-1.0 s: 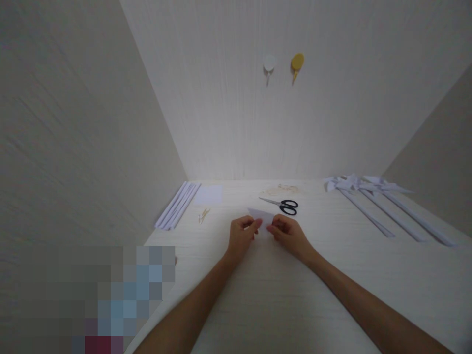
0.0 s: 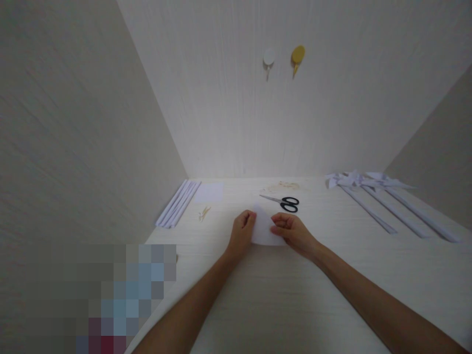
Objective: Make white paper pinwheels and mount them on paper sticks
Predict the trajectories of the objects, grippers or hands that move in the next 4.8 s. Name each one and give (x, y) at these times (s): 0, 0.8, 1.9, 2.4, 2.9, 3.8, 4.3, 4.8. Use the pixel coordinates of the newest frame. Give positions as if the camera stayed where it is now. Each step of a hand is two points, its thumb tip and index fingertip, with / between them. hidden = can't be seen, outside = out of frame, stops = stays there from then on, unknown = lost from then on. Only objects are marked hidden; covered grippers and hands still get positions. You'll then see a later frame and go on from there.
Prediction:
white paper square: (264, 226) (269, 223) (269, 232) (274, 249) (270, 234) (268, 235) (266, 236) (261, 241)
left hand: (257, 213)/(255, 224) (265, 218)/(264, 224) (257, 229)/(266, 222) (282, 290)/(276, 236) (261, 236)/(261, 235) (284, 266)/(272, 234) (270, 278)/(260, 244) (263, 281)/(257, 245)
right hand: (270, 230)/(271, 223) (274, 220)/(277, 222) (282, 227)/(274, 224) (290, 250)/(275, 242) (278, 235)/(281, 241) (276, 250)/(265, 233) (279, 266)/(272, 237) (276, 270)/(267, 240)

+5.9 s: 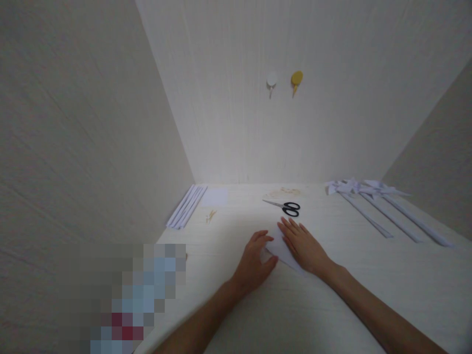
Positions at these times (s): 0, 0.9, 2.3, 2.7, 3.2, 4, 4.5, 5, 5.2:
white paper square: (280, 249) (282, 255) (270, 234) (270, 237) (271, 241) (268, 234) (267, 235) (268, 235) (268, 228)
left hand: (275, 257)/(276, 241) (277, 259)/(274, 234) (260, 250)/(271, 237) (280, 269)/(277, 243) (270, 295)/(265, 254) (267, 246)/(268, 240) (264, 243)/(267, 236) (259, 245)/(268, 233) (260, 236)/(260, 227)
right hand: (284, 238)/(277, 225) (290, 247)/(273, 229) (279, 238)/(272, 227) (276, 247)/(268, 235) (287, 263)/(279, 236) (276, 240)/(270, 236) (275, 237)/(267, 236) (275, 239)/(268, 237) (278, 233)/(273, 232)

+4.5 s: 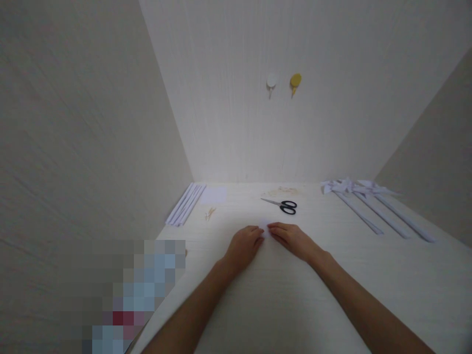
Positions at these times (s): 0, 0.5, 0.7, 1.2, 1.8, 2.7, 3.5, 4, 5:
white paper square: (265, 231) (267, 232) (266, 225) (259, 227) (255, 225) (260, 224) (267, 197) (274, 200) (274, 202)
black-handled scissors: (280, 205) (280, 205) (280, 205) (280, 205) (281, 206) (300, 236) (295, 242) (295, 246) (294, 248)
left hand: (262, 239)/(265, 233) (258, 241)/(266, 230) (259, 232)/(259, 223) (260, 227)/(241, 211) (257, 226)/(254, 223) (257, 220)/(255, 213) (270, 203)/(266, 200) (277, 208)/(274, 203) (279, 210)/(276, 203)
right hand: (273, 234)/(266, 232) (273, 235)/(267, 233) (276, 229)/(271, 229) (283, 222)/(273, 216) (286, 207)/(287, 207) (297, 243)/(305, 257) (293, 252)/(302, 266) (291, 256)/(303, 269) (290, 258)/(303, 269)

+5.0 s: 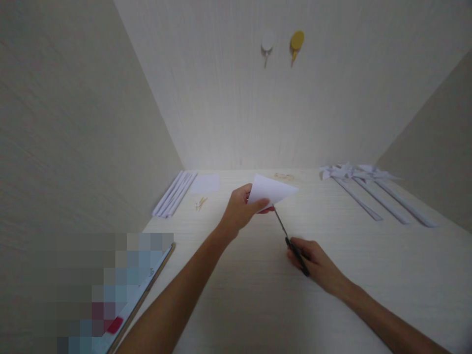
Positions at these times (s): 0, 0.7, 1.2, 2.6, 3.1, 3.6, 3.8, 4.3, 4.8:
white paper square: (268, 192) (265, 194) (263, 190) (251, 212) (262, 245) (263, 242) (264, 242) (252, 231) (251, 225)
black-handled scissors: (288, 240) (289, 241) (287, 242) (299, 218) stops
left hand: (273, 201)/(269, 193) (273, 202)/(270, 194) (269, 199)/(266, 191) (250, 219)/(248, 228) (273, 263)/(261, 249) (272, 260)/(258, 249) (266, 249)/(260, 249) (234, 215)/(234, 222) (238, 215)/(241, 217)
right hand: (284, 251)/(298, 262) (284, 252)/(299, 264) (283, 253)/(298, 262) (294, 216)/(295, 226) (263, 230)/(260, 245) (265, 230)/(263, 244) (268, 230)/(264, 240) (266, 229)/(271, 231) (267, 223)/(273, 230)

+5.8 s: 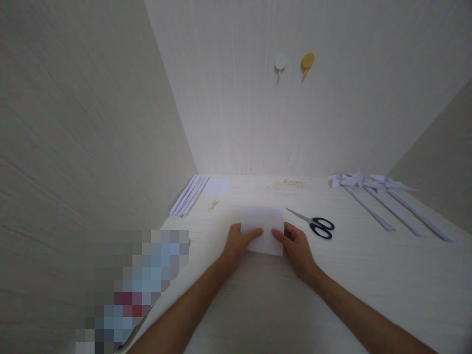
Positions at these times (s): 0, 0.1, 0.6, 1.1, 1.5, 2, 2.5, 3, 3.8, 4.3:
white paper square: (263, 230) (262, 230) (265, 225) (261, 221) (262, 225) (253, 201) (260, 180) (273, 184) stops
black-handled scissors: (311, 221) (311, 221) (311, 221) (311, 221) (312, 222) (313, 211) (289, 237) (292, 237) stops
left hand: (263, 229)/(261, 228) (262, 228)/(262, 228) (257, 225)/(262, 223) (259, 222)/(258, 219) (260, 222)/(259, 223) (260, 206)/(257, 210) (267, 193)/(264, 188) (278, 202)/(277, 200) (281, 200)/(278, 193) (282, 201)/(279, 192)
right hand: (272, 231)/(275, 235) (273, 230)/(274, 234) (276, 226)/(274, 228) (288, 220)/(287, 225) (321, 228)/(322, 227) (315, 219)/(315, 223) (287, 250)/(286, 263) (290, 254)/(288, 267) stops

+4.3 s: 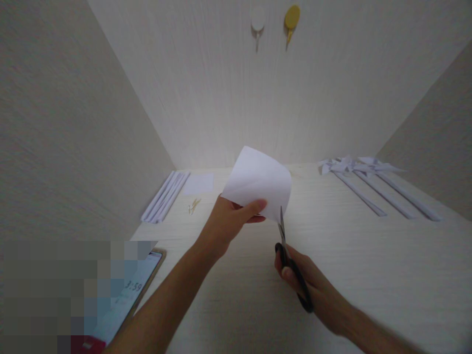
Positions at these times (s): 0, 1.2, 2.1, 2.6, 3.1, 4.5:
right hand: (278, 266)/(283, 276) (279, 266)/(284, 277) (277, 267)/(283, 274) (277, 267)/(284, 275) (275, 268)/(287, 277) (277, 268)/(295, 281)

